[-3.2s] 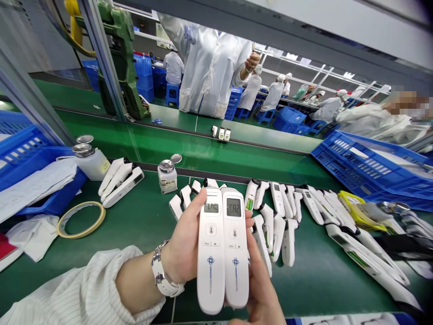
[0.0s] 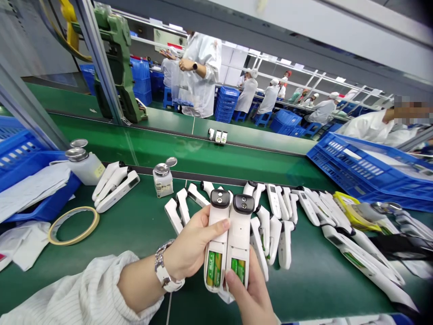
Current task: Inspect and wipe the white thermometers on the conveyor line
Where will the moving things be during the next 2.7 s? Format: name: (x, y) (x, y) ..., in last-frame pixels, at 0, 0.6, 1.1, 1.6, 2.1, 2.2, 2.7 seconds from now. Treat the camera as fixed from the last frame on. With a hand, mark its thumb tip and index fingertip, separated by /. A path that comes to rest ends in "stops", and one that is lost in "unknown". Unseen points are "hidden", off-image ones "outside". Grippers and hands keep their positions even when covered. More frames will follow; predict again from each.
white infrared thermometer: (216, 240) (220, 241) (212, 241) (210, 241) (216, 229) (217, 232) (220, 242)
white infrared thermometer: (239, 244) (240, 244) (238, 241) (237, 241) (242, 257) (244, 256) (257, 252)
left hand: (231, 219)/(231, 210) (222, 213)/(232, 203) (203, 195)/(217, 191) (218, 208)/(219, 193) (233, 246)/(232, 218) (224, 246)/(233, 219) (220, 244)/(237, 228)
right hand: (226, 259)/(233, 231) (240, 250)/(235, 229) (246, 251)/(233, 235) (227, 269)/(240, 232) (230, 268)/(225, 253) (234, 268)/(228, 252) (244, 264)/(246, 239)

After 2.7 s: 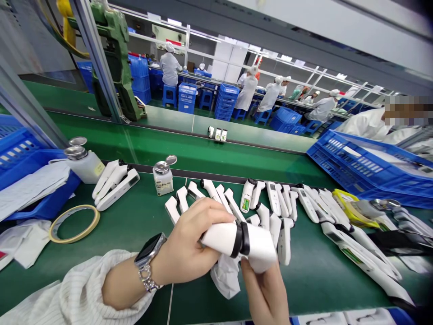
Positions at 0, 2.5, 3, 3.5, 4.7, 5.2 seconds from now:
white infrared thermometer: (275, 229) (275, 229) (275, 229) (275, 229) (223, 239) (224, 246)
white infrared thermometer: (285, 241) (285, 241) (285, 241) (285, 241) hidden (249, 249)

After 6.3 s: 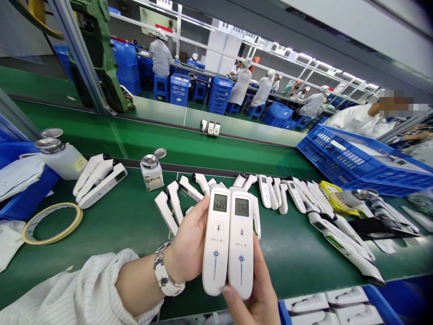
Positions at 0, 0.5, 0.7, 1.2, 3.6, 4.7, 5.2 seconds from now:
white infrared thermometer: (216, 240) (229, 231) (230, 232) (228, 230) (219, 235) (223, 233) (205, 210)
white infrared thermometer: (241, 244) (244, 231) (246, 233) (249, 232) (255, 251) (246, 236) (231, 252)
left hand: (212, 194)/(240, 201) (226, 209)/(232, 191) (228, 210)/(238, 196) (227, 212)/(239, 205) (241, 243)/(240, 221) (234, 218)/(229, 203) (230, 220)/(214, 191)
right hand: (231, 269)/(250, 235) (239, 275)/(242, 244) (238, 275)/(242, 246) (237, 273)/(256, 241) (245, 265)/(242, 253) (240, 265)/(242, 238) (235, 287)/(232, 248)

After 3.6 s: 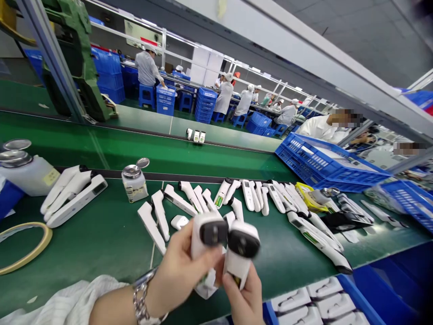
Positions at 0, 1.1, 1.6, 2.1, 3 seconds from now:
white infrared thermometer: (206, 242) (207, 241) (188, 219) (185, 232) (198, 247)
white infrared thermometer: (240, 255) (229, 241) (214, 258) (215, 264) (212, 252)
left hand: (220, 246)/(220, 225) (214, 222)/(211, 208) (211, 225)/(197, 198) (197, 197)/(202, 200) (211, 218)/(213, 218)
right hand: (228, 268)/(226, 257) (223, 268)/(224, 242) (217, 291)/(215, 252) (222, 288)/(214, 256) (210, 255)/(206, 235)

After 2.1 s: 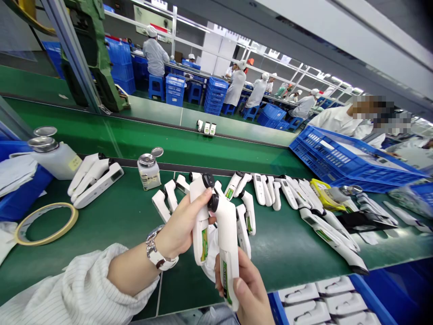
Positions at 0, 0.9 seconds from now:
white infrared thermometer: (200, 219) (213, 233)
white infrared thermometer: (228, 251) (225, 240)
left hand: (212, 186)/(216, 190) (226, 207)/(227, 208)
right hand: (236, 274)/(227, 244) (222, 243)/(218, 224)

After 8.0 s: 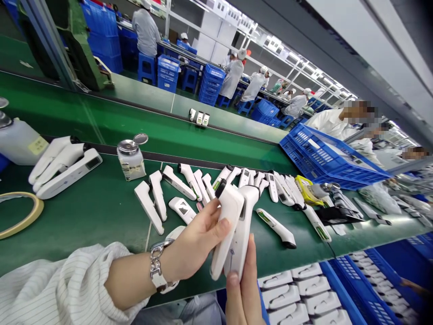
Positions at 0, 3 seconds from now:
white infrared thermometer: (225, 230) (103, 184)
left hand: (231, 217)/(236, 202) (108, 196)/(113, 180)

